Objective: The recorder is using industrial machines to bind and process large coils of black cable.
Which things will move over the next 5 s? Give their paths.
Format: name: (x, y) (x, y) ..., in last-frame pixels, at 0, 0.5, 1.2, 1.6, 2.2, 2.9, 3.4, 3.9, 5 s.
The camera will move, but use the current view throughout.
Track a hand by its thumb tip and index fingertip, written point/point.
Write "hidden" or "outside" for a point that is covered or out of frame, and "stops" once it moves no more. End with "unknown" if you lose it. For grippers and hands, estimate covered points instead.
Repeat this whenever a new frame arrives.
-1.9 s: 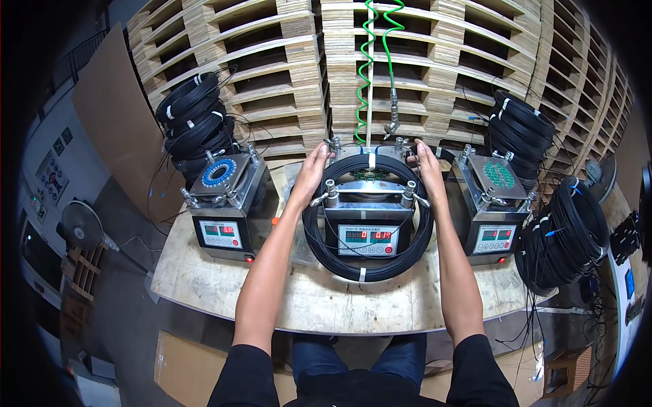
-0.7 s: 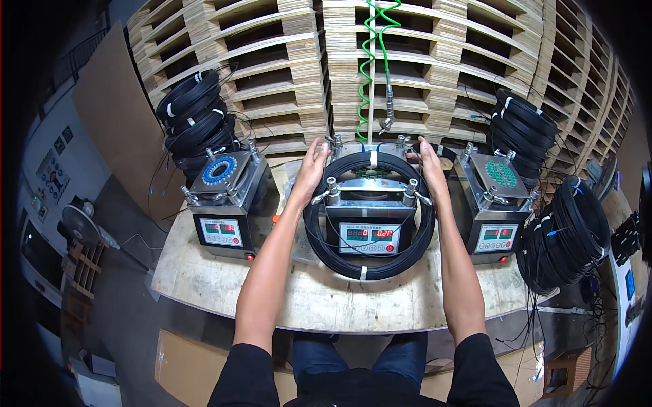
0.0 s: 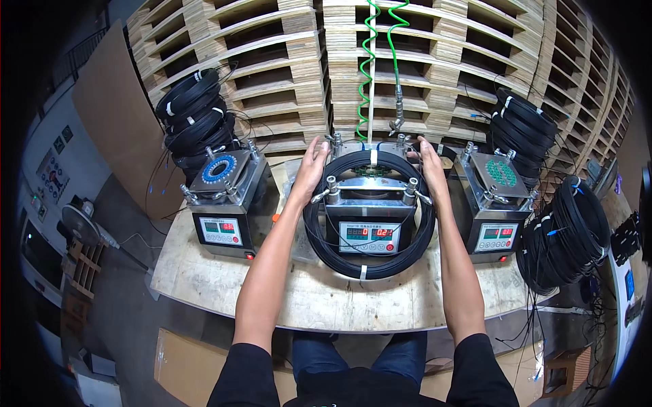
left hand: (325, 143)/(321, 139) (323, 144)/(325, 142) (324, 144)/(328, 143) (326, 145)/(329, 142) (325, 144)/(326, 141) (325, 145)/(326, 143) (318, 142)/(319, 139) (320, 124)/(322, 133) (317, 126)/(318, 135)
right hand: (425, 141)/(417, 137) (422, 142)/(415, 137) (425, 142)/(417, 138) (429, 142)/(421, 139) (427, 142)/(419, 138) (426, 142)/(418, 137) (429, 140)/(418, 136) (428, 128)/(417, 130) (433, 132)/(422, 129)

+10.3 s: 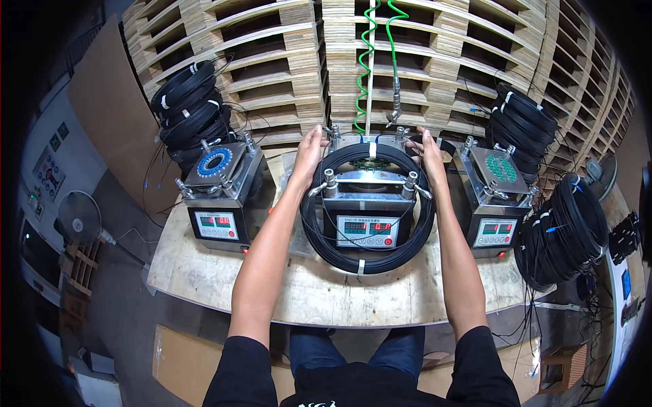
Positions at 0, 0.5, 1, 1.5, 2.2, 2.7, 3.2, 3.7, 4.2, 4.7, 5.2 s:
left hand: (319, 126)/(325, 130) (320, 131)/(328, 135) (318, 132)/(322, 135) (320, 131)/(319, 133) (332, 124)/(334, 128) (333, 113)/(348, 126) (325, 138)/(330, 139) (319, 189)/(315, 191) (346, 189)/(333, 188) (367, 180)/(350, 177) (333, 181)/(316, 160)
right hand: (430, 130)/(420, 128) (402, 124)/(409, 138) (409, 138)/(408, 132) (398, 114)/(385, 129) (403, 141)/(407, 134) (400, 139)/(405, 132) (415, 141)/(412, 134) (433, 181)/(434, 184) (429, 185)/(432, 195) (424, 184)/(430, 192) (425, 192)/(435, 185)

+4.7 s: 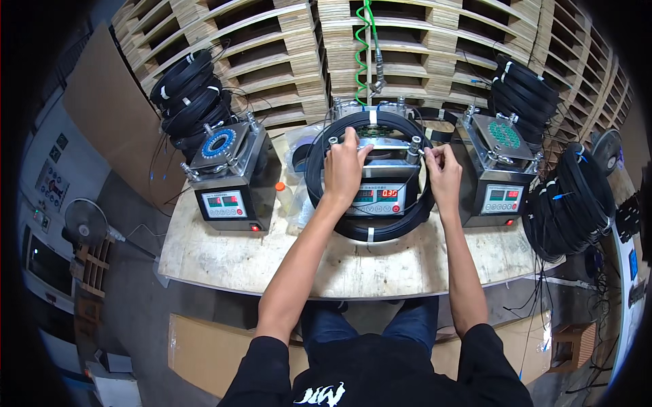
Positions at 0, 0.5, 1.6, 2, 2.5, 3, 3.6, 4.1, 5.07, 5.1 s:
left hand: (370, 148)/(354, 146) (337, 151)/(319, 133) (329, 149)/(319, 132) (360, 105)/(354, 100) (364, 120)/(361, 114) (356, 121)/(357, 118) (360, 105)/(356, 106) (374, 97)/(372, 96) (360, 103)/(366, 100) (362, 101)/(367, 99)
right hand: (428, 151)/(434, 159) (428, 158)/(438, 150) (376, 144)/(389, 139) (381, 122)/(383, 116) (384, 113)/(388, 112) (390, 114)/(397, 111) (405, 102)/(405, 102) (383, 108)/(381, 94) (393, 107)/(387, 101) (392, 106)/(387, 100)

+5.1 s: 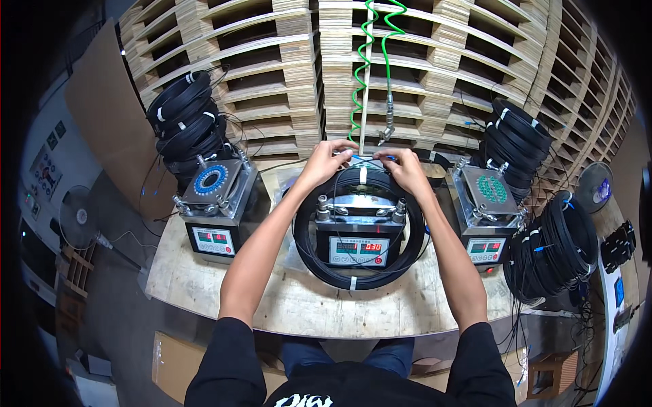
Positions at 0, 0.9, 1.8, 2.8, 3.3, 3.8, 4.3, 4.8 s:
black cable coil: (359, 227) (356, 228) (362, 209) (341, 334) (338, 327) stops
square metal fixture plate with green sockets: (363, 189) (363, 189) (363, 189) (363, 189) (363, 189) (363, 189) (363, 189) (356, 171)
left hand: (350, 153)/(356, 149) (335, 161)/(334, 160) (345, 141)/(351, 138) (315, 279)/(319, 279) (328, 288)/(321, 275) (329, 289)/(323, 275) (315, 185)/(317, 181) (329, 173)/(325, 162)
right hand: (381, 159)/(376, 152) (390, 169)/(385, 164) (387, 166)/(388, 146) (348, 294)/(353, 281) (349, 286)/(354, 273) (353, 288)/(360, 279) (405, 173)/(406, 172) (390, 159)/(388, 158)

